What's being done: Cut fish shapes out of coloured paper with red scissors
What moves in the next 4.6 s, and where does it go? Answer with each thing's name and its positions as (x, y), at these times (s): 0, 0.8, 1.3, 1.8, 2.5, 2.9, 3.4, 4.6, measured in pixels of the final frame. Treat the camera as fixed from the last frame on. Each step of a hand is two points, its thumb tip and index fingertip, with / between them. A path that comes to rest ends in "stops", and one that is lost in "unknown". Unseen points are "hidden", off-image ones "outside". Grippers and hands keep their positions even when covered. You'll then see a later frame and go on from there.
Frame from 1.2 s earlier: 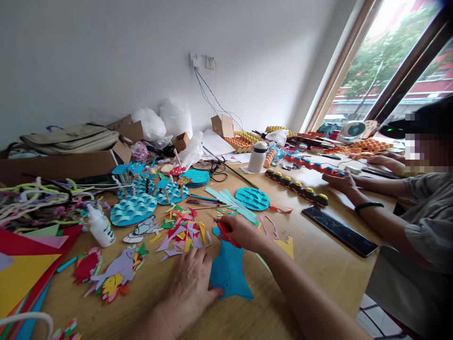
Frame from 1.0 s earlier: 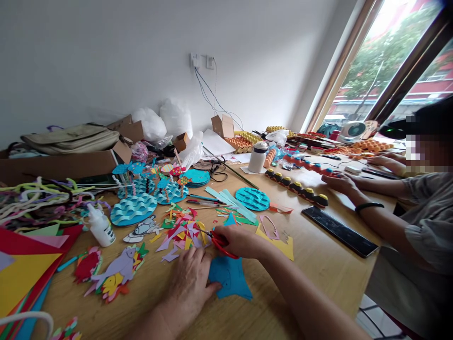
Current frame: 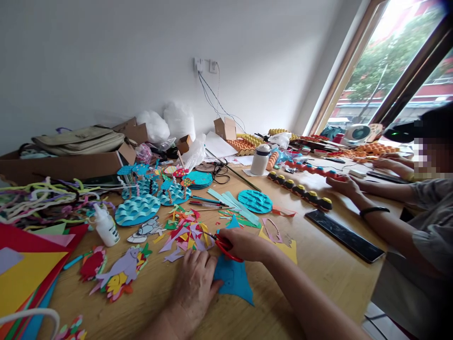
red scissors: (222, 245) (221, 245) (231, 211) (209, 224) (198, 249) (193, 255) stops
small blue paper piece with fish outline: hidden hidden (208, 237) (180, 216) (169, 221) (162, 223) (167, 227) (170, 225)
left hand: (217, 279)/(218, 263) (217, 277)/(220, 258) (203, 230)/(206, 226) (187, 216)/(183, 207) unknown
right hand: (227, 251)/(223, 248) (228, 253)/(225, 250) (217, 222)/(222, 215) (193, 231)/(201, 222) (183, 243)/(191, 256) (177, 255)/(183, 262) (179, 249)/(184, 260) (182, 248)/(187, 263)

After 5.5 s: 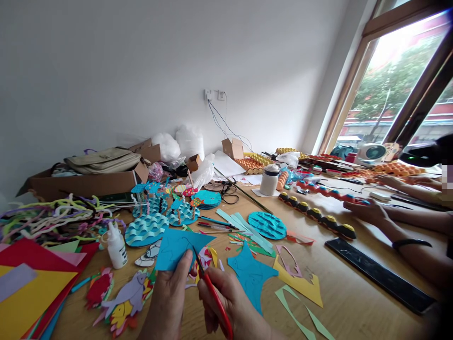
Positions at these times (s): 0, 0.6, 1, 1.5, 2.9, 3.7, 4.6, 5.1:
left hand: (190, 251)/(189, 266) (197, 252)/(193, 268) (195, 251)/(192, 271) (196, 252)/(193, 271) (194, 251)/(192, 249) (191, 248)/(190, 250) (191, 250)/(193, 245) (191, 252)/(191, 246)

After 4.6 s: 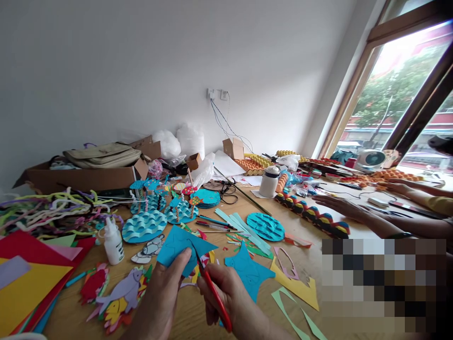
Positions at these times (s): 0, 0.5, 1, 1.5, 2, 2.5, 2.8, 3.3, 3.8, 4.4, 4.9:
left hand: (190, 248)/(191, 243) (189, 250)/(189, 244) (193, 251)/(195, 252) (195, 251)/(196, 249) (197, 252)/(199, 250) unknown
right hand: (193, 277)/(202, 294) (195, 273)/(200, 293) (198, 273)/(201, 293) (197, 272)/(202, 294) (196, 271)/(202, 292) (195, 270)/(202, 293) (195, 269)/(203, 293) (196, 268)/(202, 292) (198, 271)/(204, 295) stops

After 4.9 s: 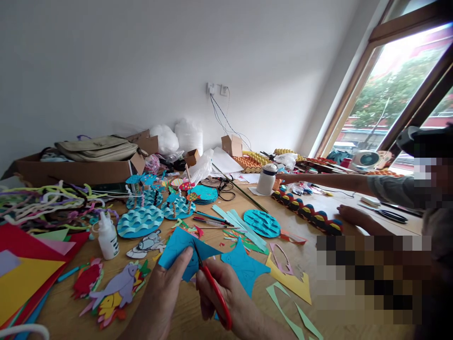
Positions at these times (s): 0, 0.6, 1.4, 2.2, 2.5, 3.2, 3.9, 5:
small blue paper piece with fish outline: (184, 250) (183, 249) (184, 250) (183, 249) (181, 248) (175, 250) (175, 246) (170, 250)
left hand: (189, 247)/(191, 243) (190, 250)/(191, 254) (189, 254)/(190, 252) (194, 246)/(192, 256) (194, 245)/(191, 255) (186, 248)/(187, 254) (186, 244)/(188, 246) (185, 247)/(186, 250)
right hand: (193, 268)/(199, 290) (193, 268)/(199, 291) (195, 266)/(197, 292) (196, 267)/(201, 294) (194, 269)/(200, 295) (188, 277)/(197, 296) (189, 274)/(194, 292) (193, 288)/(210, 299)

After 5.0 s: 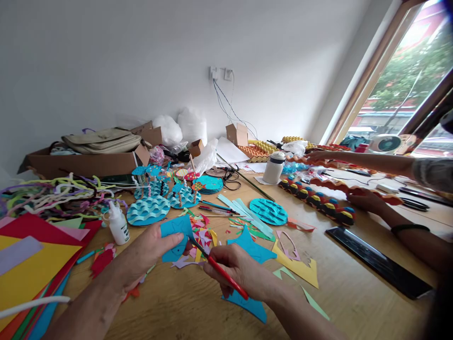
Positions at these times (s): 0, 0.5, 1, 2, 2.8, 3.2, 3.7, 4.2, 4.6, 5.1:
red scissors: (214, 263) (214, 268) (215, 272) (216, 276) (214, 268) (213, 259) stops
small blue paper piece with fish outline: (176, 236) (176, 244) (175, 249) (175, 251) (176, 243) (184, 234) (183, 237) (188, 237) stops
left hand: (190, 234)/(192, 236) (190, 244)/(192, 245) (186, 251)/(189, 255) (183, 255)/(185, 256) (188, 244)/(189, 245) (193, 234)/(194, 237) (193, 237)/(194, 240) (200, 234)/(203, 234) (199, 233)/(205, 232) (198, 235)/(202, 241)
right hand: (199, 271)/(216, 281) (199, 275)/(218, 283) (202, 281)/(217, 290) (203, 286)/(222, 292) (201, 275)/(216, 283) (203, 256)/(204, 277) (209, 258)/(206, 285) (206, 256)/(205, 276) stops

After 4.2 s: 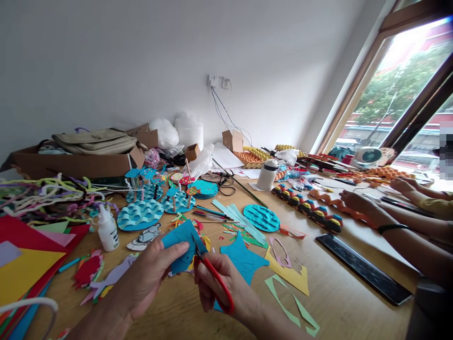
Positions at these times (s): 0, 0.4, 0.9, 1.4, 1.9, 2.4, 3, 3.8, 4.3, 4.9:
red scissors: (207, 264) (206, 265) (206, 265) (204, 270) (203, 275) (203, 277) (203, 280) (202, 285) (202, 281) (205, 270)
small blue paper piece with fish outline: (181, 244) (182, 244) (181, 245) (176, 249) (172, 253) (172, 252) (168, 257) (167, 259) (169, 254) (181, 247)
left hand: (194, 241)/(197, 240) (193, 239)/(199, 238) (192, 241)/(196, 247) (187, 245)/(194, 241) (183, 251)/(188, 250) (182, 253)/(184, 257) (178, 260)/(179, 257) (175, 260)/(180, 257) (180, 256)/(178, 263) (189, 241)/(196, 235)
right hand: (199, 263)/(198, 285) (200, 261)/(198, 285) (198, 263)/(199, 287) (191, 268)/(198, 289) (190, 280)/(203, 294) (191, 284)/(202, 295) (190, 287)/(203, 302) (189, 292)/(206, 302) (191, 289)/(205, 301) (194, 270)/(199, 286)

